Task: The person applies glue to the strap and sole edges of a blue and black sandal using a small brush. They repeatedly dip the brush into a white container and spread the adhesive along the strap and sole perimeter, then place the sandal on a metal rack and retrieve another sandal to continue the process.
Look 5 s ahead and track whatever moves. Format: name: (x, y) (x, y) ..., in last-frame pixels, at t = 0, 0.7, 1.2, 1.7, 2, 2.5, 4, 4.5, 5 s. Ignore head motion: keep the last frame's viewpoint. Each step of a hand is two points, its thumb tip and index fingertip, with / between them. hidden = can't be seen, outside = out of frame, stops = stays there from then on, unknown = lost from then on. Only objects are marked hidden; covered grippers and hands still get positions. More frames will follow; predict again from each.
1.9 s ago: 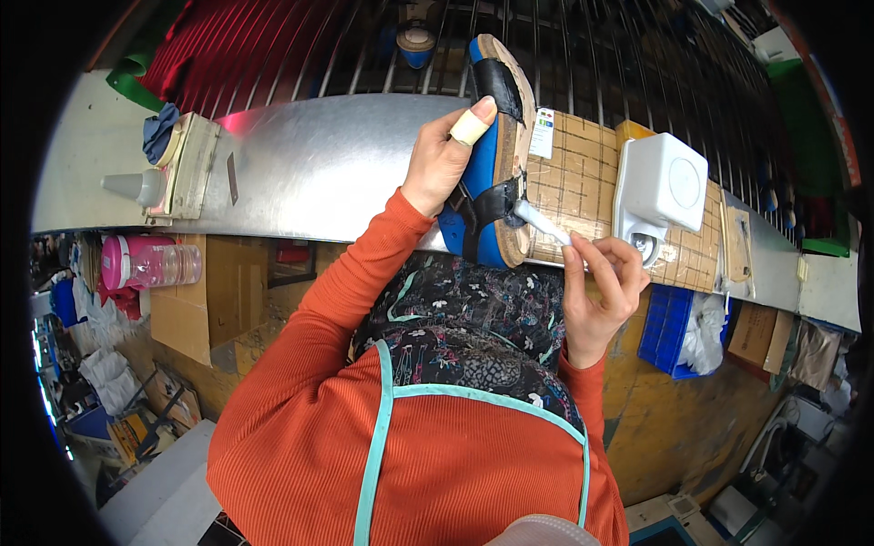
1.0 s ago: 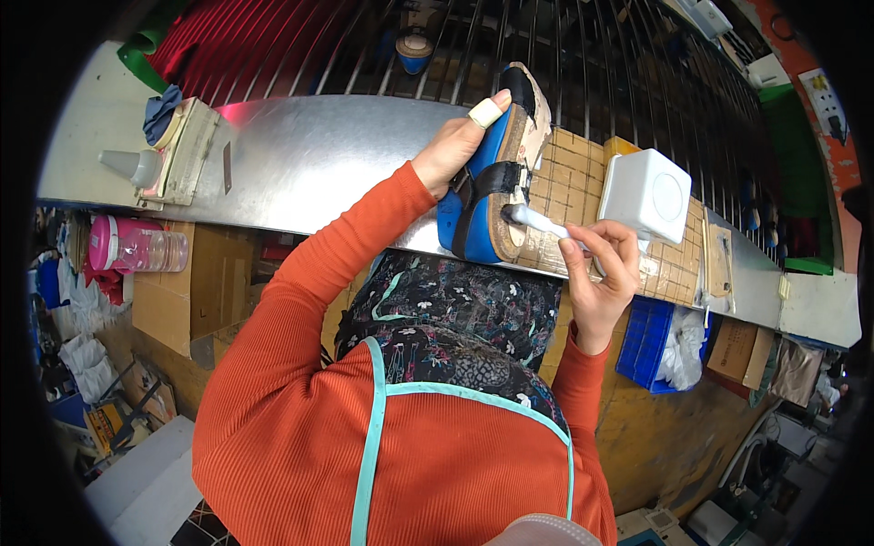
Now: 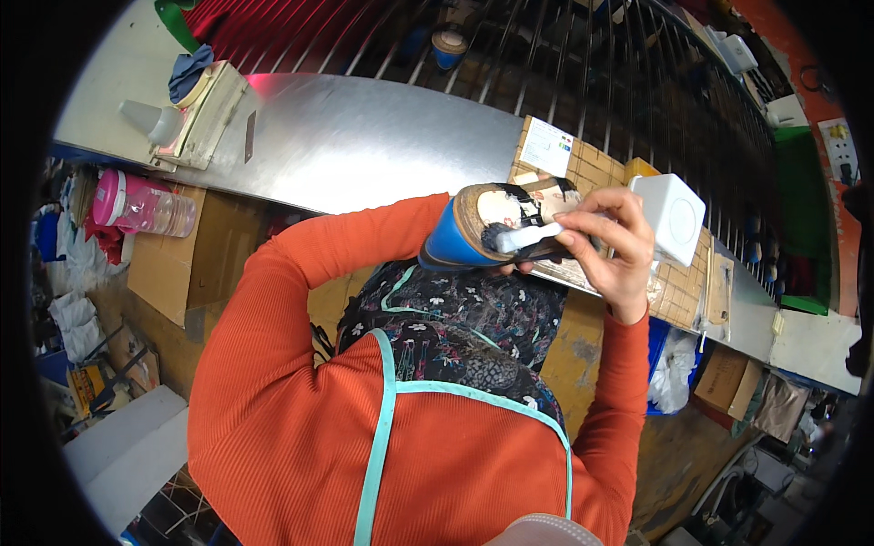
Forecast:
black-strapped sandal on blue last: (503, 224) (508, 292) (506, 299) (518, 218) (528, 173) (532, 200) (564, 183) (560, 188) (563, 194)
white glue brush with black bristles: (533, 235) (518, 254) (521, 254) (598, 193) (516, 276) (626, 207) (617, 216) (616, 207) (634, 200)
left hand: (529, 194)/(557, 215) (526, 252)/(549, 347) (539, 249)/(562, 333) (526, 148)/(566, 185) (507, 104)/(559, 130) (508, 154)/(552, 165) (566, 190)/(572, 164) (558, 188)/(570, 178) (557, 201)/(569, 183)
right hand: (557, 235)/(562, 217) (537, 250)/(533, 230) (541, 251)/(534, 229) (614, 218)/(620, 202) (533, 280)/(544, 264) (621, 225)/(640, 221) (622, 240)/(636, 232) (619, 236)/(636, 226) (640, 224)/(655, 215)

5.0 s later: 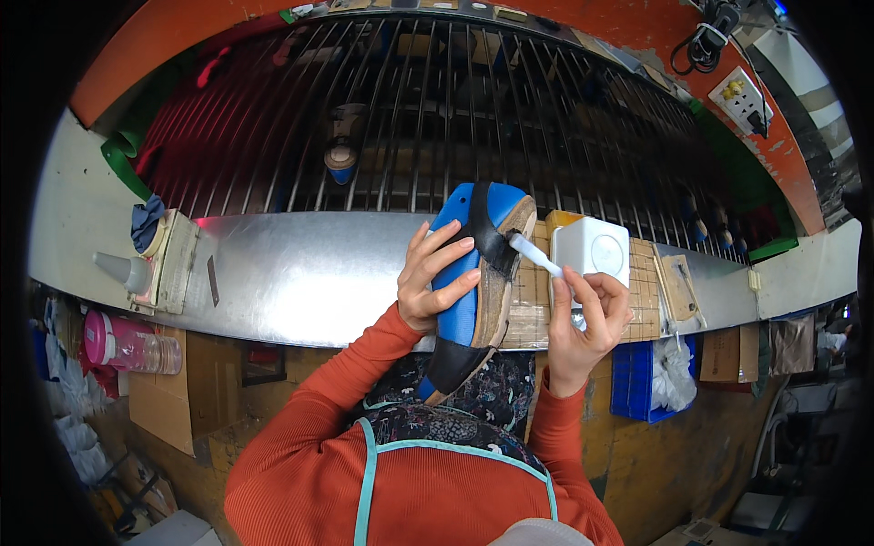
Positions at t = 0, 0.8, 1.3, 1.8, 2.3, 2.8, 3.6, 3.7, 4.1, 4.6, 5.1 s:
black-strapped sandal on blue last: (478, 284) (479, 291) (482, 291) (485, 292) (482, 292) (487, 297) (478, 295) (477, 295) (443, 268) (512, 253) (621, 171)
white glue brush with black bristles: (545, 263) (542, 272) (542, 293) (542, 296) (545, 301) (547, 310) (560, 290) (563, 272) (573, 328) (615, 284) (672, 208)
left hand: (478, 288)/(478, 275) (483, 291)/(487, 272) (484, 292)/(490, 276) (483, 284)/(495, 285) (480, 285)/(484, 282) (484, 287)/(496, 291) (485, 289)/(469, 273) (488, 291)/(465, 270) (472, 273)/(437, 221) (510, 290)/(507, 246) (433, 301)/(465, 302)
right hand: (556, 282)/(567, 269) (555, 287)/(564, 275) (556, 303)/(566, 291) (552, 319)/(565, 307) (555, 318)/(569, 306) (562, 325)/(573, 311) (563, 308)/(570, 295) (571, 286)/(580, 275) (572, 330)/(552, 323) (567, 301)/(586, 289) (647, 188)/(662, 198)

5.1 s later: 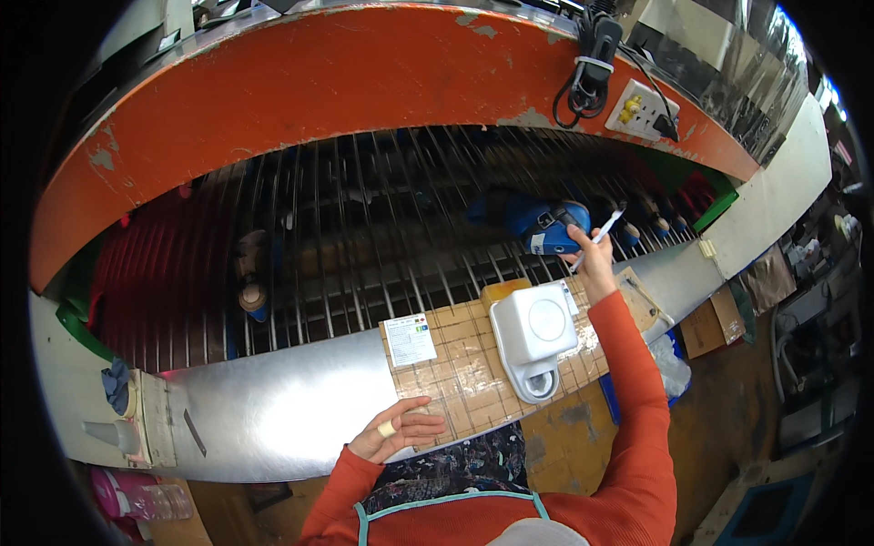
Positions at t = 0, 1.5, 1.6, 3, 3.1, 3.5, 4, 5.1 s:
black-strapped sandal on blue last: (539, 222) (468, 248) stops
white glue brush with black bristles: (601, 235) (661, 300) (661, 299) (627, 352) (626, 355) (690, 318) (653, 306) (412, 355)
stained cardboard piece: (639, 303) (639, 303) (639, 303) (427, 342) (426, 367) (327, 329) (396, 379) (408, 356)
thin wooden-handled brush: (645, 298) (645, 298) (645, 298) (548, 360) (549, 377) (655, 309) (611, 307) hidden
left hand: (397, 414)/(429, 399) (371, 391)/(395, 376) (371, 391)/(394, 376) (404, 344)/(398, 316) (396, 363)/(388, 337) (299, 364)/(281, 352) (399, 445)/(392, 432) (399, 420)/(386, 390)
right hand: (571, 226)/(589, 228) (652, 318)/(657, 312) (651, 318)/(656, 313) (586, 375)/(606, 379) (589, 383)/(610, 382) (665, 330)/(672, 332) (637, 320)/(636, 329) (428, 398)/(419, 357)

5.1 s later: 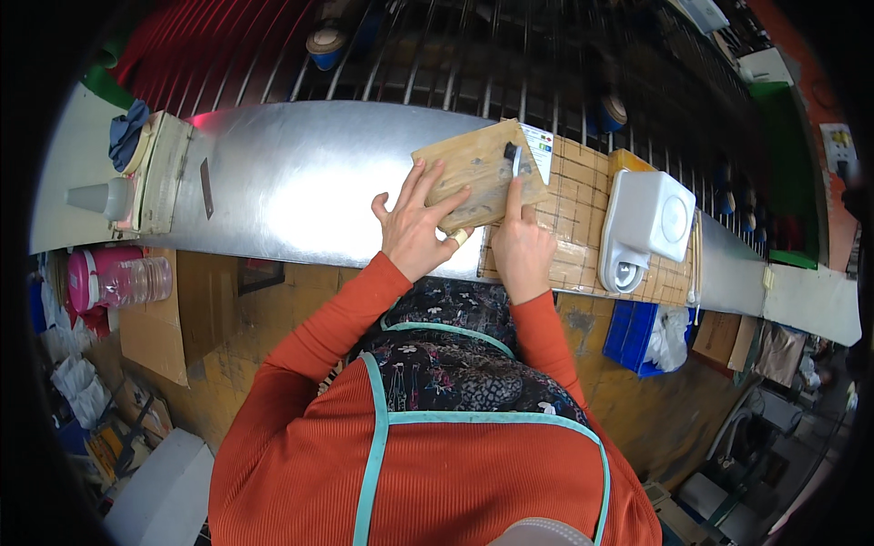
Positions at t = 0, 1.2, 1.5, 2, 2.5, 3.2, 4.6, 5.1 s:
white glue brush with black bristles: (515, 171) (522, 184) (482, 138) (502, 175) (497, 157) (530, 194) (588, 185) (546, 204)
stained cardboard piece: (479, 175) (494, 146) (504, 146) (514, 149) (515, 143) (510, 154) (446, 158) (459, 192)
left hand: (464, 234)/(467, 193) (482, 211)/(478, 172) (478, 212)/(457, 148) (485, 210)/(457, 147) (489, 209)/(463, 146) (488, 210)/(460, 141) (452, 229)/(455, 194) (485, 254)/(523, 239)
right hand: (506, 224)/(522, 176) (537, 211)/(537, 182) (496, 168)/(492, 146) (522, 225)/(511, 184) (513, 152)/(516, 153) (543, 203)/(544, 200) (583, 210)/(583, 189) (548, 230)/(552, 214)

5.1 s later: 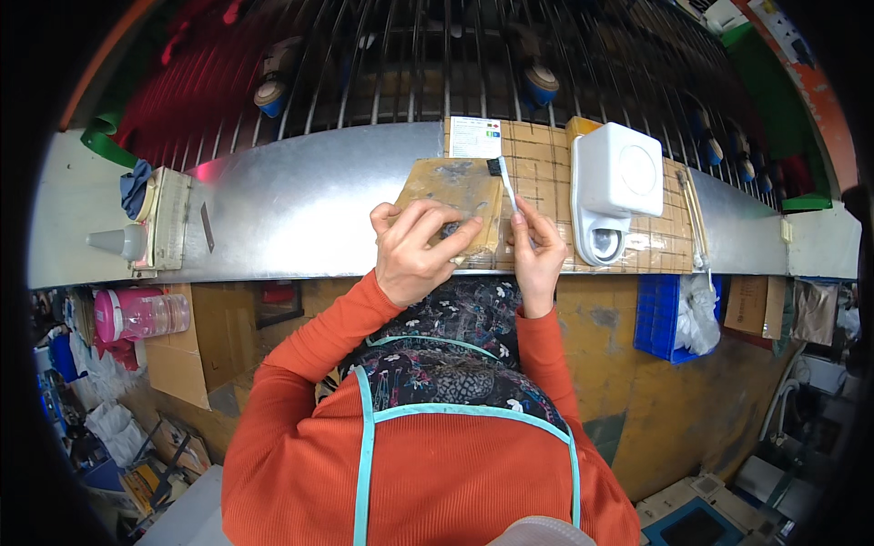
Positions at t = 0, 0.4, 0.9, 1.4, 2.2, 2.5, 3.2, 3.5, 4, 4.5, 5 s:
white glue brush with black bristles: (509, 191) (511, 195) (499, 180) (493, 172) (495, 184) (489, 162) (554, 205) (611, 227) (732, 294) (734, 249) (750, 180)
stained cardboard piece: (451, 205) (457, 196) (452, 193) (445, 187) (446, 186) (439, 185) (445, 159) (526, 187) (744, 218) (717, 229) (717, 218)
left hand: (446, 247)/(474, 223) (470, 229)/(495, 206) (462, 221)/(479, 195) (447, 228)/(470, 191) (443, 225)/(465, 189) (439, 224)/(458, 192) (432, 213)/(454, 178) (514, 242)/(539, 231) (580, 236)/(622, 212) (369, 211)/(343, 172) (362, 215)/(335, 178)
right hand: (517, 216)/(518, 200) (511, 234)/(512, 216) (507, 213)/(508, 195) (501, 209)/(503, 190) (506, 215)/(505, 198) (503, 193)/(502, 176) (536, 216)/(518, 233) (560, 231)/(578, 256) (716, 267)/(723, 289) (722, 254)/(722, 262) (749, 173)/(736, 176)

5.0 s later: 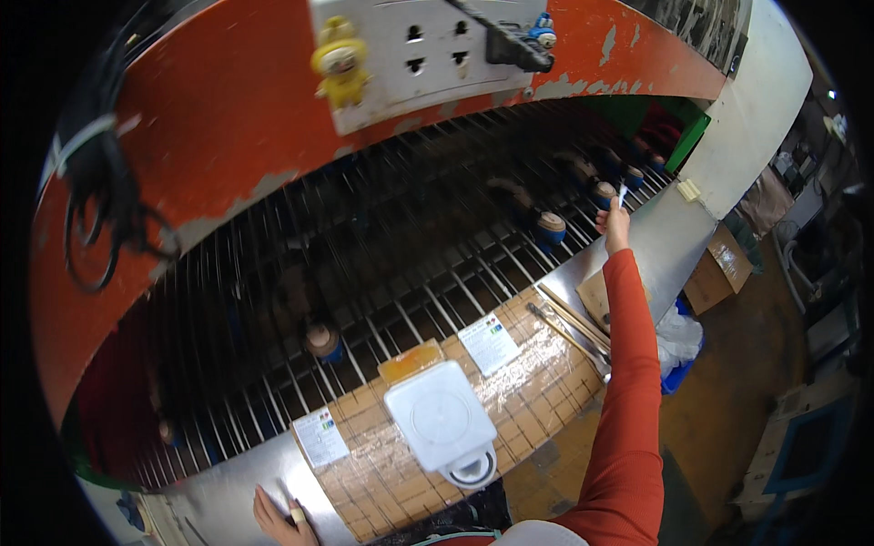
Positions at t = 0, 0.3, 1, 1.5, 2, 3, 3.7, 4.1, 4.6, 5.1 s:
black-strapped sandal on blue last: (545, 224) (545, 224) (541, 222) (525, 287) outside (274, 538) (282, 528) (280, 538) outside (332, 544)
white glue brush with black bristles: (620, 199) (617, 210) (598, 210) (569, 210) (514, 490) (514, 452) (510, 450) (505, 461) (500, 453) (515, 461)
left hand: (293, 504)/(257, 487) (288, 506)/(250, 493) (292, 508)/(252, 494) (294, 494)/(258, 477) outside/(408, 518) outside/(242, 509) outside/(251, 507) outside/(244, 510) outside/(250, 524) (289, 497)/(284, 467)
right hand: (614, 195)/(605, 207) (624, 189)/(612, 199) (532, 221)/(544, 204) (543, 264)/(576, 237) (502, 500)/(503, 494) (523, 456)/(519, 453) (522, 453)/(516, 449) (516, 466)/(516, 459) (510, 458)/(513, 454) (520, 461)/(515, 464)

